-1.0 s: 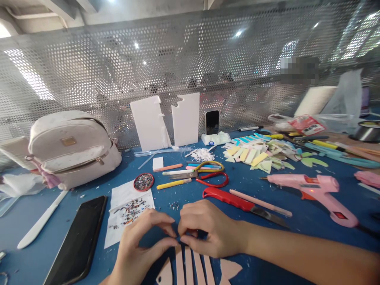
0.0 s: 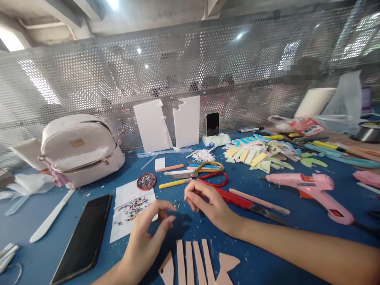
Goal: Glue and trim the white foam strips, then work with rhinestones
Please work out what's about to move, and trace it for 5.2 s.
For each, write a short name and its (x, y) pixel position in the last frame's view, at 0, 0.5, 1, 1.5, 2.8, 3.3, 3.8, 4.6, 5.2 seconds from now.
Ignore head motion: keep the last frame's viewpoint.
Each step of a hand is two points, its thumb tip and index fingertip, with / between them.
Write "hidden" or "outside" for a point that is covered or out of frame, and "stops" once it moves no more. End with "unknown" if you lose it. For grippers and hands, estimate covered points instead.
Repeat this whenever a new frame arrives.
thin clear beading line: (184, 201) (176, 216) (188, 189) (186, 191) (186, 192) (186, 193) (185, 197) (180, 215) (180, 216)
left hand: (168, 213)/(174, 212) (170, 213)/(174, 214) (179, 207)/(180, 203) (178, 203)/(179, 207) unknown
right hand: (187, 192)/(188, 202) (177, 220)/(174, 213) (188, 184)/(189, 189) (188, 186)/(188, 191) (187, 187)/(187, 191) (187, 188)/(187, 192) (186, 193)/(189, 198) (190, 214)/(197, 220) (189, 214)/(196, 220)

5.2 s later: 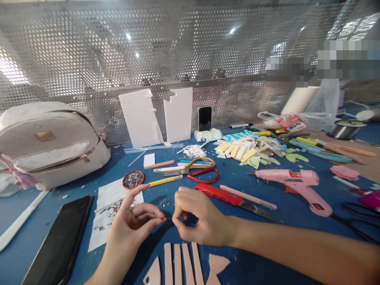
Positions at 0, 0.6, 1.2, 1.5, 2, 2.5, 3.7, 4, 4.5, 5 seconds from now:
thin clear beading line: (169, 219) (169, 220) (165, 225) (167, 226) (173, 209) (182, 205) (164, 218) (165, 221) (167, 218) (167, 217)
left hand: (162, 212)/(147, 185) (163, 213)/(149, 186) (163, 217)/(153, 191) (165, 218)/(157, 198) (164, 222)/(159, 206) (171, 245)/(173, 237) (161, 215)/(156, 204) (162, 219)/(157, 205) (160, 217)/(157, 205) (158, 215)/(156, 200)
right hand: (179, 215)/(185, 223) (178, 218)/(182, 224) (167, 225)/(172, 227) (165, 226)/(169, 225) (176, 196)/(177, 198) (189, 170)/(189, 172) (169, 218)/(161, 214) (167, 222)/(166, 224) (174, 213)/(175, 218) (173, 213)/(176, 219)

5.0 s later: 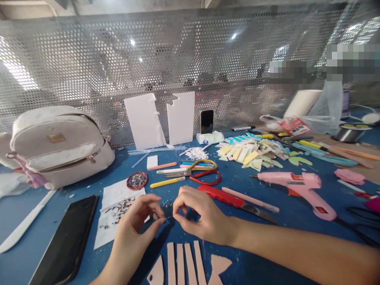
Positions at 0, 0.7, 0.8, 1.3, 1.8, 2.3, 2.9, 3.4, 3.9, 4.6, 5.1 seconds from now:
thin clear beading line: (170, 217) (169, 217) (170, 217) (170, 219) (170, 220) (169, 226) (184, 216) (187, 213) (168, 219) (172, 203) (172, 203)
left hand: (162, 215)/(159, 200) (162, 215)/(159, 200) (162, 216)/(160, 200) (164, 219)/(160, 202) (164, 217)/(161, 203) (166, 219)/(166, 212) (176, 253)/(186, 257) (177, 271)/(196, 276) (163, 216)/(165, 219) (161, 203)/(164, 204) (160, 199)/(162, 203)
right hand: (176, 213)/(178, 219) (177, 213)/(178, 218) (176, 214)/(178, 218) (175, 216)/(177, 219) (175, 217)/(177, 221) (167, 228)/(170, 224) (189, 173)/(188, 177) (192, 171)/(189, 175) (171, 219)/(167, 215) (174, 196)/(177, 203) (174, 196)/(176, 202)

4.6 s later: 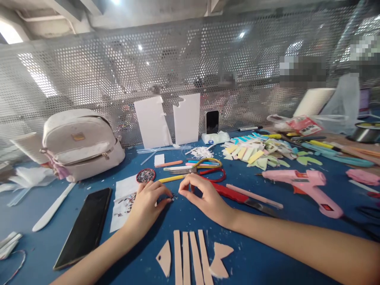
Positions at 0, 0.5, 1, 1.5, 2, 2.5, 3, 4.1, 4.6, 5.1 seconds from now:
thin clear beading line: (179, 194) (178, 194) (178, 193) (178, 193) (179, 192) (177, 197) (177, 196) (176, 200) stops
right hand: (180, 189)/(183, 194) (180, 189)/(182, 194) (180, 187)/(182, 192) (180, 187)/(182, 192) (181, 188)/(182, 192) (182, 193)/(184, 198) (182, 192)/(184, 198) (182, 195)/(184, 200) (181, 198)/(183, 201) (181, 200)/(182, 202)

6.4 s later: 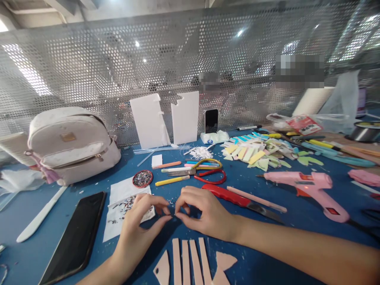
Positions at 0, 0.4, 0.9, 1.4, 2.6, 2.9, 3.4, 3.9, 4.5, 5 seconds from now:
thin clear beading line: (173, 215) (174, 216) (174, 216) (174, 217) (187, 212) (190, 210) (170, 207) (172, 210) (179, 201) (178, 202)
left hand: (168, 213)/(167, 208) (169, 213)/(168, 209) (172, 215)/(171, 210) (172, 216)/(173, 213) (175, 262)/(190, 261) (178, 261)/(191, 260) (162, 207)/(164, 204) (163, 207)/(165, 203) (165, 200)/(168, 202) (167, 200)/(168, 204)
right hand: (178, 212)/(179, 215) (178, 213)/(179, 215) (177, 215)/(178, 216) (177, 215)/(179, 216) (188, 180)/(189, 183) (193, 173)/(193, 178) (184, 197)/(176, 196) (174, 211)/(175, 211) (180, 196)/(181, 200) (180, 198)/(182, 202)

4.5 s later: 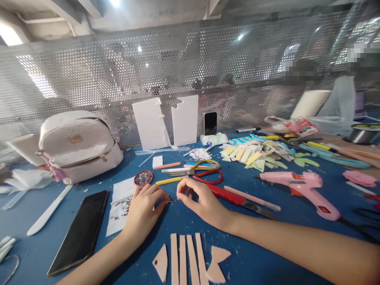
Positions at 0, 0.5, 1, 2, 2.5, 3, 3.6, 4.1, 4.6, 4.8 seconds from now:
thin clear beading line: (177, 198) (176, 199) (176, 197) (173, 207) (172, 210) stops
left hand: (165, 198)/(167, 201) (166, 198)/(168, 202) (164, 200)/(167, 200) (163, 206)/(166, 198) (166, 209)/(168, 203) (167, 209)/(168, 204) (168, 209)/(168, 204) (168, 209)/(166, 191) (169, 209)/(165, 185) (168, 207)/(166, 189)
right hand: (178, 193)/(179, 197) (178, 195)/(180, 199) (177, 194)/(179, 198) (178, 203)/(179, 206) (176, 206)/(179, 209) (176, 207)/(179, 209) (175, 207)/(177, 210) (173, 208)/(177, 211) (172, 209)/(176, 212) (173, 208)/(174, 211)

